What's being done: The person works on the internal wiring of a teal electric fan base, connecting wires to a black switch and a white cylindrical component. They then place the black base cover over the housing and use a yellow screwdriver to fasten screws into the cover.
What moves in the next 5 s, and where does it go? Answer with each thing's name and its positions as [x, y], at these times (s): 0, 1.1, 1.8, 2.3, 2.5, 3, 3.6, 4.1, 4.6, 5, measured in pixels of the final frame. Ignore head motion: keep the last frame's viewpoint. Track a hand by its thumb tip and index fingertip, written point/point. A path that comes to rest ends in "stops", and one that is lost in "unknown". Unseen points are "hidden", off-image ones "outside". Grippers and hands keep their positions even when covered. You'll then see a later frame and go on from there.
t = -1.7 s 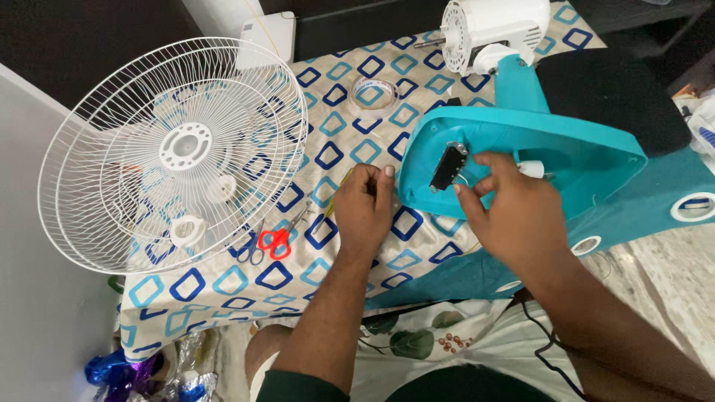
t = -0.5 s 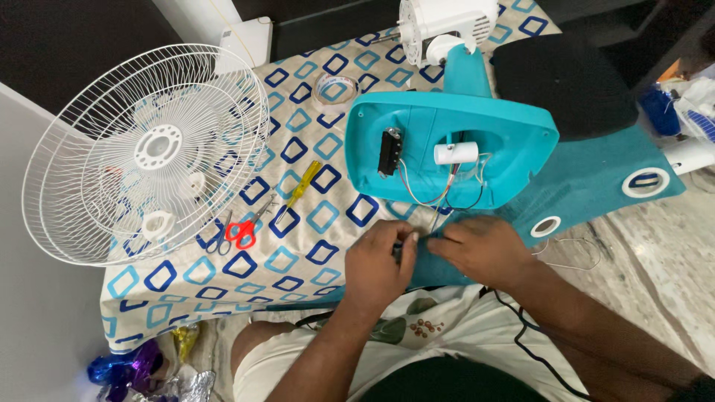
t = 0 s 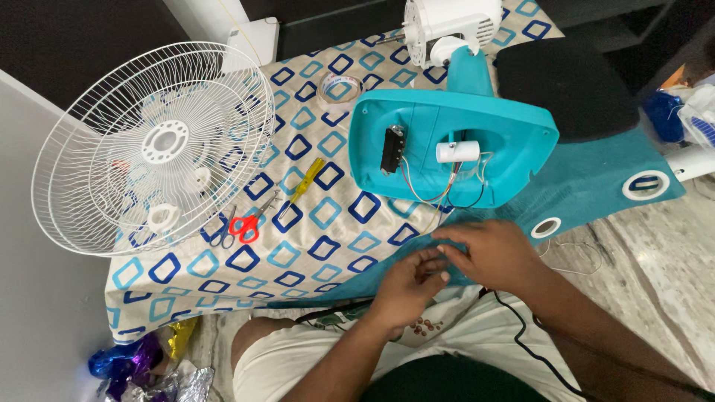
thin dark blue wire: hidden [442, 220] [440, 215] [433, 213] [422, 222] [432, 204] [422, 219] [433, 213] [426, 215] [419, 210]
left hand: [446, 275]/[444, 253] [426, 257]/[431, 252] [422, 246]/[425, 249] [423, 236]/[419, 236] [418, 240]/[412, 237] [414, 235]/[412, 237] [407, 236]/[404, 237] [419, 247]/[417, 239] [416, 234]/[414, 229] [418, 215]/[408, 214]
right hand: [441, 251]/[435, 236] [438, 267]/[440, 257] [429, 246]/[430, 234] [426, 224]/[439, 225] [427, 205]/[437, 239] [419, 239]/[425, 229] [432, 246]/[429, 212] [433, 234]/[430, 245] [442, 227]/[424, 224] [429, 213]/[418, 208]

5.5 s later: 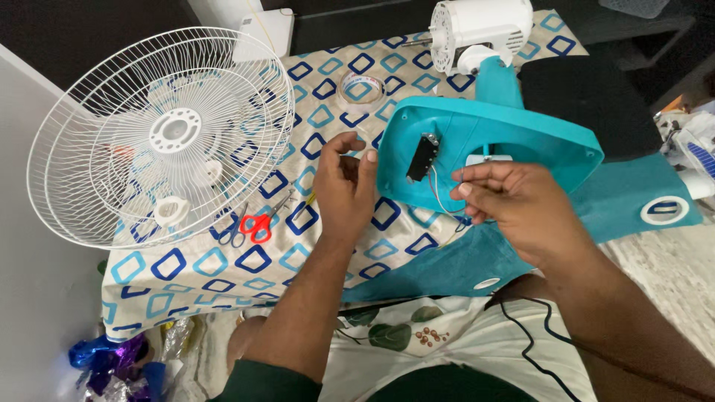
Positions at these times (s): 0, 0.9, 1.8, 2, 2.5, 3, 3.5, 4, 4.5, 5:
thin dark blue wire: [463, 220] [442, 215] [439, 213] [438, 210] [439, 212] [443, 212] [435, 170] [434, 168] [433, 166] [465, 201]
left hand: [372, 153]/[356, 138] [377, 163]/[373, 160] stops
right hand: [466, 190]/[455, 180] [437, 183]/[465, 178] [438, 183]/[462, 181] [430, 174]/[450, 165] [432, 178]/[434, 163] [430, 181]/[441, 165] [437, 175]/[444, 169] [438, 167]/[445, 169] [436, 169]/[444, 166] [445, 176]/[455, 161]

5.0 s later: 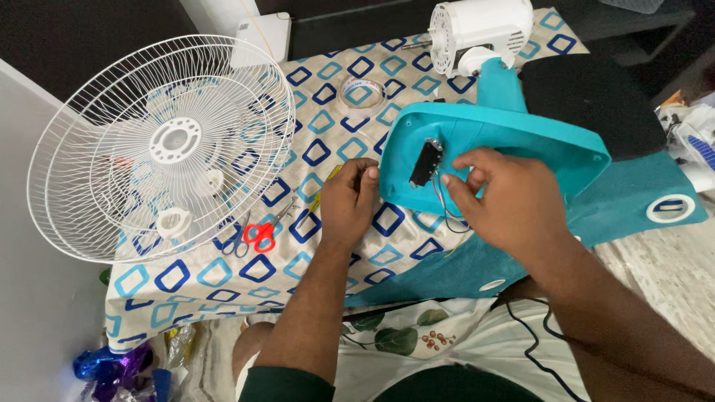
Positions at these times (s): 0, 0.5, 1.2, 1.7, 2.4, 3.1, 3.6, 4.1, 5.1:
thin gray wire: [459, 247] [459, 247] [503, 234] [507, 229] [505, 226] [503, 221] [520, 207] [511, 212] [487, 212]
left hand: [376, 167]/[375, 168] [383, 177]/[362, 161] [481, 236]/[473, 205] [483, 221]/[478, 212] [478, 222]/[465, 209] [477, 214]/[466, 209] [471, 193]/[465, 187] [483, 205]/[477, 198] [463, 200]/[461, 202]
right hand: [447, 183]/[457, 167] [484, 262]/[488, 250] [474, 240]/[467, 244] [481, 223]/[475, 224] [484, 224]/[478, 220] [476, 219]/[466, 210] [489, 271]/[486, 274] [486, 212]/[482, 200] [473, 211]/[470, 204]

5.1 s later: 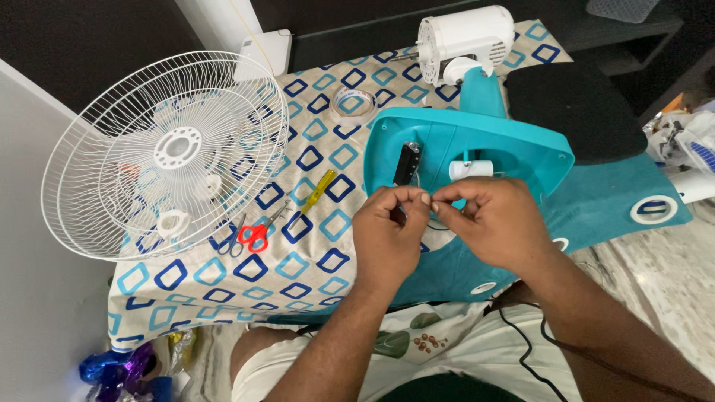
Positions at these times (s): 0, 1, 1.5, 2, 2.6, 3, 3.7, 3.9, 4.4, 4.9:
thin gray wire: [431, 202] [413, 181] stops
left hand: [426, 196]/[425, 199] [354, 176]/[358, 178] [356, 177]/[360, 181] stops
right hand: [437, 207]/[435, 201] [413, 187]/[419, 187] [414, 183]/[421, 185] [413, 183]/[420, 186] [416, 178]/[421, 176] [415, 177]/[417, 168] [412, 181]/[422, 169] [416, 184]/[424, 172] [413, 182]/[427, 167] [413, 183]/[424, 180]

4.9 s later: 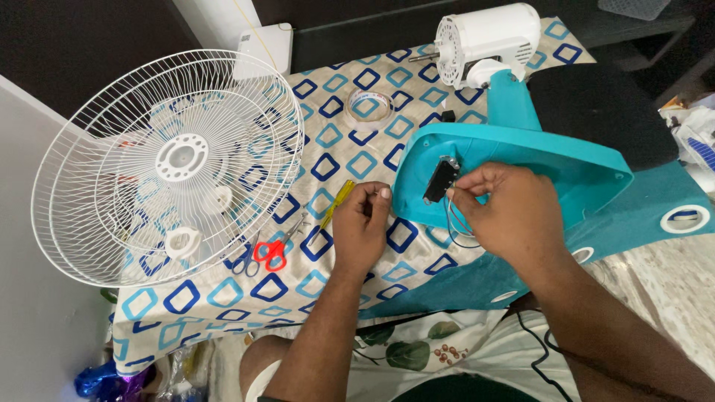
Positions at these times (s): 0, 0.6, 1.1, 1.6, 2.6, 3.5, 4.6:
thin gray wire: [452, 188] [455, 185] [452, 182] [453, 185] [469, 189] [464, 237] [466, 221]
left hand: [388, 191]/[388, 191] [387, 191]/[388, 192] [386, 190]/[387, 192] [388, 190]/[389, 192] [383, 190]/[384, 188] [458, 237]/[454, 236] [465, 220]/[465, 215]
right hand: [450, 196]/[461, 192] [453, 190]/[465, 178] [446, 189]/[454, 176] [452, 194]/[462, 181] [468, 202]/[482, 186] [470, 243]/[477, 215] [464, 226]/[458, 226]

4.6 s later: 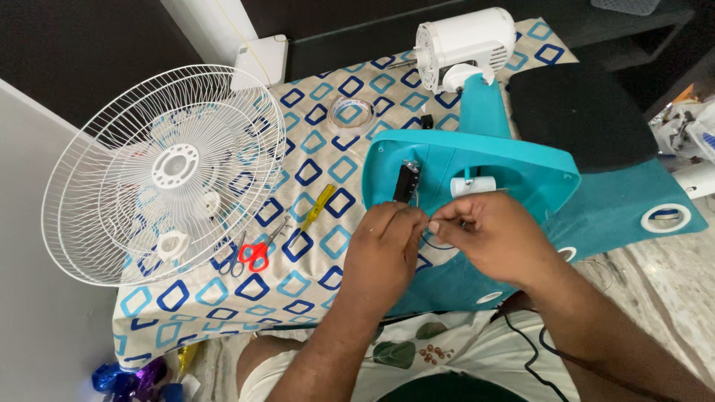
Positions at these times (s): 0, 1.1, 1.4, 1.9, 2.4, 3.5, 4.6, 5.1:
thin gray wire: [429, 223] [424, 213] [422, 212] [421, 207] [420, 210] [419, 209] [421, 214] [421, 214]
left hand: [424, 222]/[422, 217] [353, 191]/[344, 184] [355, 192]/[346, 186] stops
right hand: [430, 228]/[427, 228] [421, 196]/[428, 197] [424, 195]/[428, 203] [419, 191]/[424, 195] [415, 191]/[426, 183] [410, 192]/[426, 188] [412, 202]/[432, 181] [415, 197]/[430, 187]

